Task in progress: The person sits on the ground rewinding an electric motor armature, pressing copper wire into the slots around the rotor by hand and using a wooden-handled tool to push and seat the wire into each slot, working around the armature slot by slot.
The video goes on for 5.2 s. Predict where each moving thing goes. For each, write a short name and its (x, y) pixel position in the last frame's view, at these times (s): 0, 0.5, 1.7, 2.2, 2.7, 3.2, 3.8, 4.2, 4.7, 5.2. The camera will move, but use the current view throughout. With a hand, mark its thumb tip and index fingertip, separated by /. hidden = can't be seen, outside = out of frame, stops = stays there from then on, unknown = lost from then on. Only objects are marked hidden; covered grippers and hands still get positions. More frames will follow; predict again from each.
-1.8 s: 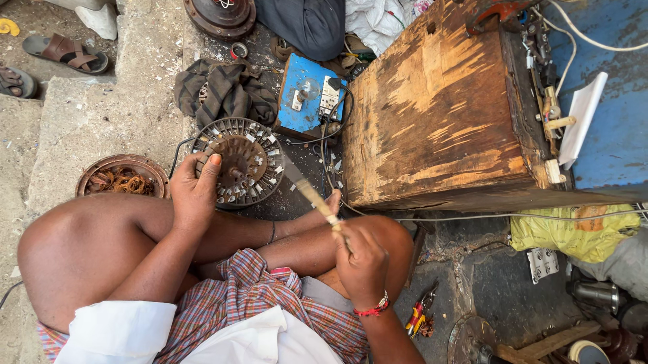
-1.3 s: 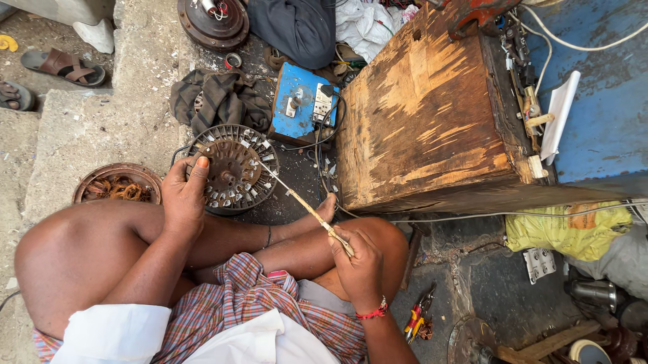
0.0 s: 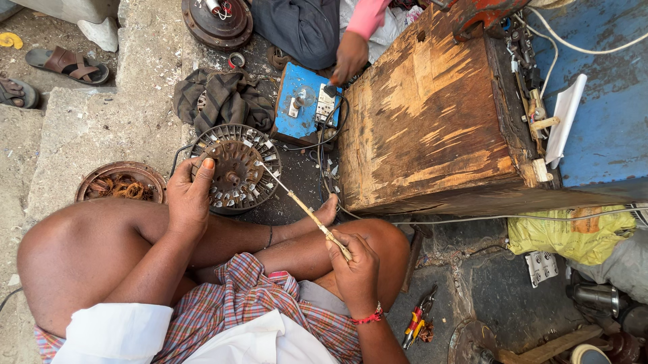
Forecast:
left hand: (211, 150)/(215, 150) (205, 148)/(212, 150) (200, 148)/(209, 151) (202, 148)/(210, 151) (216, 154)/(218, 156) (230, 160)/(228, 163) (210, 150)/(216, 152) (205, 149)/(212, 151) (211, 152)/(216, 153) (222, 156)/(224, 159)
right hand: (328, 241)/(331, 234) (320, 249)/(316, 243) (332, 247)/(331, 236) (332, 247)/(330, 236) (327, 247)/(327, 235) (330, 236)/(332, 226) (330, 243)/(328, 233) (323, 247)/(318, 239) (321, 248)/(315, 242) (331, 237)/(334, 227)

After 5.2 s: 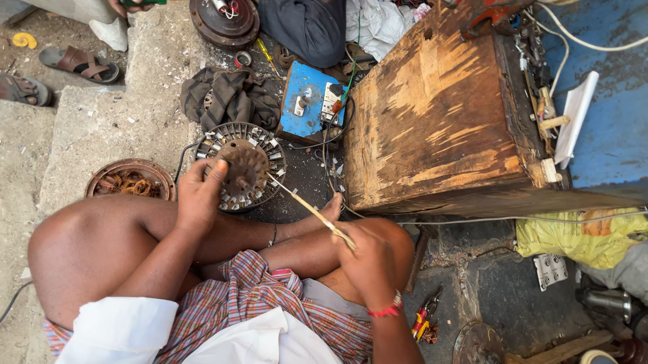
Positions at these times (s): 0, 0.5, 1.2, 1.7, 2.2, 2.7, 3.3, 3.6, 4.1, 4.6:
rusty slotted motor armature: (238, 174) (234, 170) (230, 163) stops
long wooden-handled blade tool: (312, 210) (314, 203) (295, 202) (300, 214) (300, 213) (301, 209) (303, 216) (305, 206) stops
left hand: (227, 154)/(230, 157) (205, 142)/(215, 143) (198, 137)/(205, 135) (191, 136)/(202, 138) (190, 137)/(203, 137) (191, 136)/(204, 139) (194, 138)/(207, 139) stops
right hand: (335, 236)/(338, 226) (338, 239)/(339, 225) (316, 239)/(319, 224) (322, 246)/(322, 232) (322, 245)/(322, 231) (325, 242)/(325, 227) (326, 244)/(326, 230) (330, 241)/(330, 227) stops

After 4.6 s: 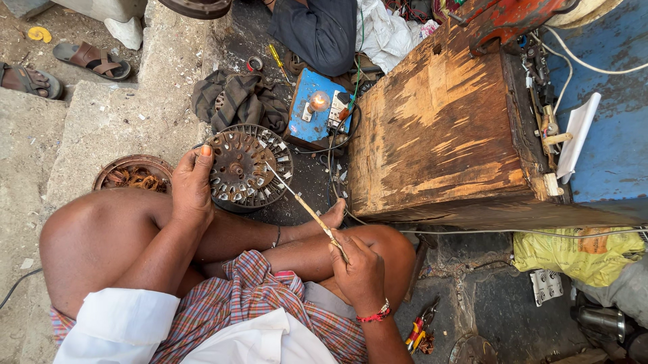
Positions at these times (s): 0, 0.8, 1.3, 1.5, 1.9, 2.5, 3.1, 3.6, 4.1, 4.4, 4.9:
left hand: (206, 137)/(216, 141) (205, 138)/(215, 141) (204, 138)/(215, 140) (205, 138)/(216, 142) (207, 137)/(216, 140) (203, 137)/(213, 140) (204, 140)/(214, 141) (207, 140)/(217, 141) (215, 144)/(222, 145) (221, 146)/(224, 145) (233, 152)/(232, 152)
right hand: (331, 245)/(333, 230) (339, 244)/(340, 228) (337, 244)/(337, 231) (336, 245)/(336, 231) (335, 246)/(336, 231) (333, 246)/(333, 232) (339, 248)/(339, 236) (340, 247)/(340, 235) (345, 248)/(344, 231) (341, 246)/(339, 228) (330, 245)/(328, 229)

